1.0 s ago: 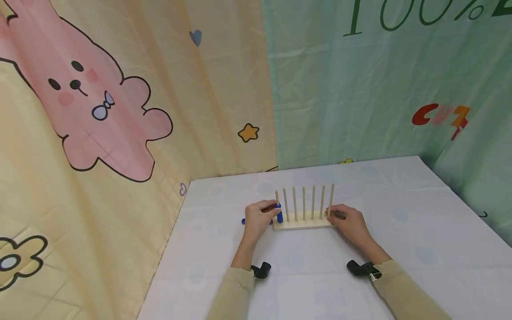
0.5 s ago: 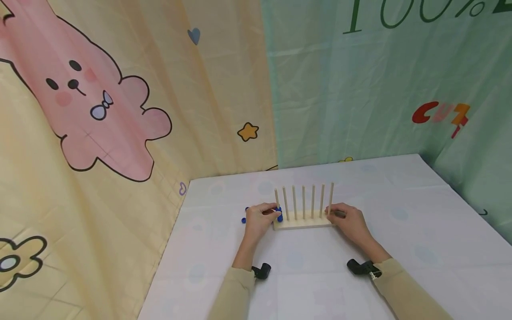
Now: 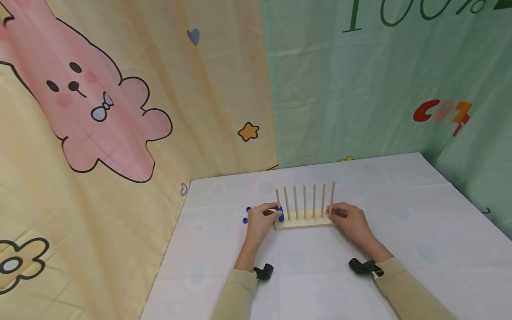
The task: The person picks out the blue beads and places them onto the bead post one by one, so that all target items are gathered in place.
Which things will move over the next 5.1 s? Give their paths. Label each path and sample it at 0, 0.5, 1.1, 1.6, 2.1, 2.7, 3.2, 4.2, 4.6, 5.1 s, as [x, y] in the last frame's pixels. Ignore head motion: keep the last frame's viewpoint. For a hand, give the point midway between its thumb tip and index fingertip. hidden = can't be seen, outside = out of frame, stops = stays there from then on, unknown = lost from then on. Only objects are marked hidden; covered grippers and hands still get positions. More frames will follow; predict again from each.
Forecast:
left hand: [279, 209] [279, 207] [271, 205] [259, 205] [245, 207] [244, 215] [245, 220] [243, 219] [243, 214] [244, 211]

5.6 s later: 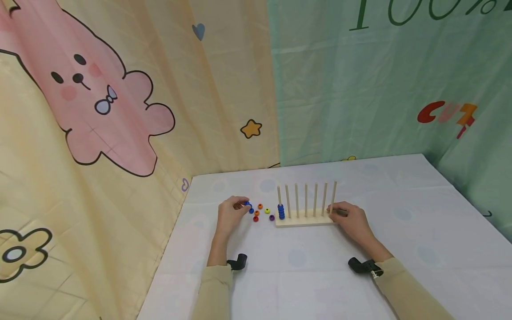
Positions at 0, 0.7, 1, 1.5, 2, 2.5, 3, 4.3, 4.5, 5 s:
blue bead: [246, 203] [253, 195] [255, 192] [262, 188] [272, 187] [276, 186] [278, 186] [279, 188] stops
left hand: [248, 204] [255, 195] [257, 192] [263, 188] [274, 187] [277, 186] [280, 187] [281, 190] stops

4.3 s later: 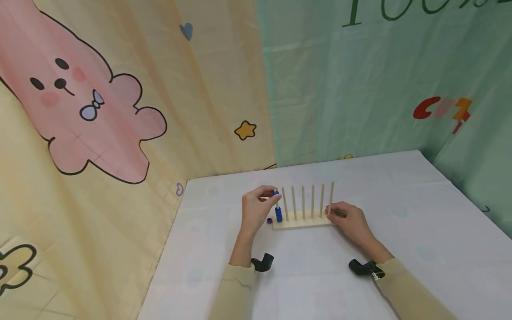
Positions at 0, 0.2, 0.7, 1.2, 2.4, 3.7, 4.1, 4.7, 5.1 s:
blue bead: [275, 191] [275, 192] [276, 194] [276, 197] [277, 206] stops
left hand: [277, 193] [278, 193] [278, 195] [277, 198] [278, 209] [269, 202] [255, 198] [243, 203] [243, 207]

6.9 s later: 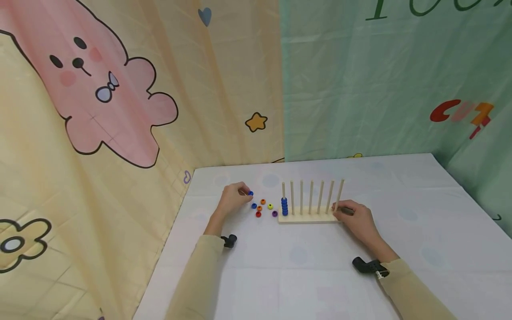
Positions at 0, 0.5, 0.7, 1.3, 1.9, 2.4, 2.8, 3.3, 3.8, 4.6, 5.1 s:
blue bead: [250, 193] [255, 190] [257, 189] [265, 186] [275, 184] [281, 184] [283, 183] [284, 183] [284, 183] stops
left hand: [249, 196] [255, 193] [257, 192] [264, 189] [275, 188] [281, 188] stops

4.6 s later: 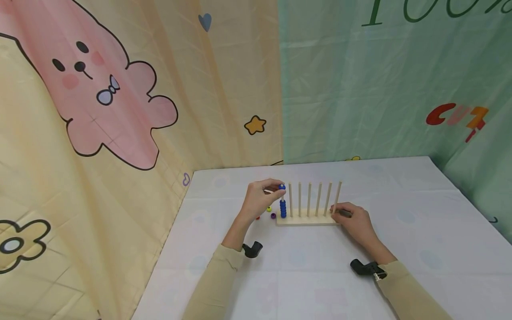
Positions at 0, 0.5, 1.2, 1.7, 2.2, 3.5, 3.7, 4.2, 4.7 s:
blue bead: [282, 187] [282, 189] [282, 194] [282, 199] stops
left hand: [283, 189] [283, 190] [283, 197] [283, 200] [283, 200] [255, 193] [251, 197] [251, 207] [252, 208]

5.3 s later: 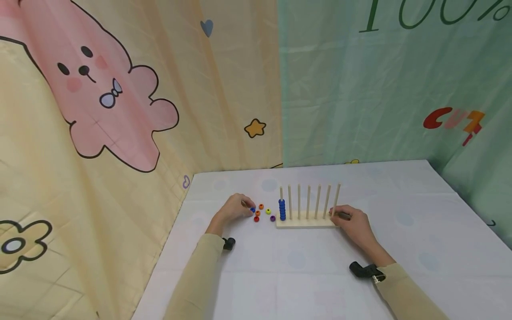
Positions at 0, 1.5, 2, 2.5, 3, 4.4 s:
blue bead: [253, 210] [251, 203] [253, 199] [255, 193] [260, 189] [277, 186]
left hand: [252, 212] [251, 205] [253, 200] [255, 194] [260, 190] [278, 187]

